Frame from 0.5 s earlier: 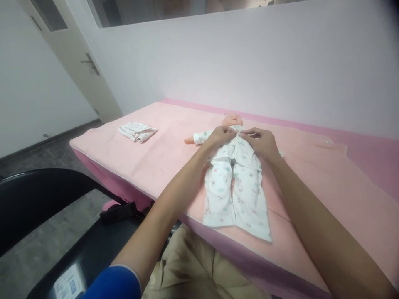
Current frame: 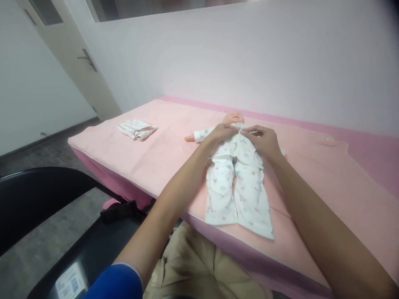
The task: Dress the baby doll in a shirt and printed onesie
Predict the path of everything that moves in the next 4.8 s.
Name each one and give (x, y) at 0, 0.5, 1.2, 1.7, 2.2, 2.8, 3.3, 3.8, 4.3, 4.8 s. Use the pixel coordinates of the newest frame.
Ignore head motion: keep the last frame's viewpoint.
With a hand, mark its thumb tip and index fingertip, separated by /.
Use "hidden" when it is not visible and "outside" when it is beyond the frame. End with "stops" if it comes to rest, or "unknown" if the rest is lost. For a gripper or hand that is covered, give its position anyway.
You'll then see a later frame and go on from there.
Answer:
left hand: (242, 132)/(238, 134) (233, 134)/(233, 132) (243, 129)/(239, 133) (241, 130)/(240, 135) (242, 129)/(236, 133) (236, 123)/(237, 123) (240, 119)/(239, 122) (242, 120)/(237, 125) (238, 122)/(237, 124) (240, 122)/(237, 123)
right hand: (241, 133)/(243, 133) (241, 132)/(244, 132) (239, 133)/(240, 131) (239, 133)/(242, 131) (241, 130)/(243, 130) (240, 124)/(238, 123) (239, 117)/(241, 122) (237, 122)/(240, 125) stops

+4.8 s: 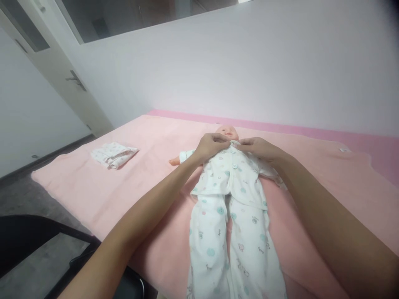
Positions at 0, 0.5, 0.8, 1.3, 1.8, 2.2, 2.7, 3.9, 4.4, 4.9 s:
white printed baby shirt: (230, 168) (230, 168) (230, 168) (230, 169) (230, 169) (230, 169) (230, 168) (228, 164) (228, 164) (230, 178)
left hand: (233, 144)/(230, 144) (232, 145)/(231, 146) (230, 144)/(231, 147) (230, 146)/(229, 144) (229, 145)/(229, 145) (230, 144)/(228, 144) (232, 142)/(228, 144) (198, 150)/(196, 148) unknown
right hand: (230, 147)/(232, 149) (232, 144)/(233, 146) (232, 143)/(234, 144) (233, 148)/(234, 148) (232, 148)/(234, 146) (232, 146)/(234, 144) (231, 144)/(233, 142) (263, 162)/(264, 151) (279, 172)/(281, 168) (261, 224)/(265, 223)

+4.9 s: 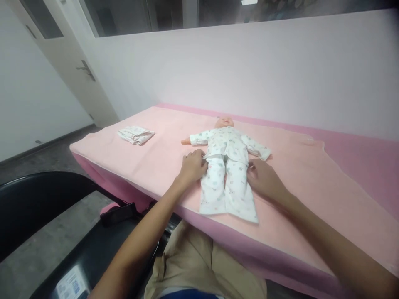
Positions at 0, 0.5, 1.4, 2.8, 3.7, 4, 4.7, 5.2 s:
left hand: (207, 163)/(206, 160) (196, 162)/(196, 162) (201, 212)/(201, 213) (236, 220)/(232, 209) (234, 221)/(235, 219) (231, 222)/(233, 221) (193, 221)/(193, 213) (198, 217)/(199, 216)
right hand: (244, 171)/(247, 172) (252, 173)/(261, 183) (228, 210)/(226, 213) (255, 223)/(260, 214) (264, 227)/(267, 219) (259, 226)/(264, 216) (222, 222)/(222, 216) (226, 214)/(224, 215)

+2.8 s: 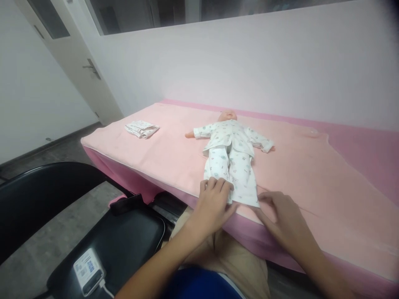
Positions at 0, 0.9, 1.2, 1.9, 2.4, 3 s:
left hand: (237, 203)/(234, 193) (236, 204)/(236, 201) (233, 205)/(235, 203) (197, 204)/(197, 198) (202, 200)/(203, 199) (201, 203)/(203, 199)
right hand: (255, 207)/(260, 199) (264, 210)/(267, 203) (260, 209)/(265, 200) (224, 205)/(224, 199) (228, 196)/(226, 197) (234, 199)/(230, 197)

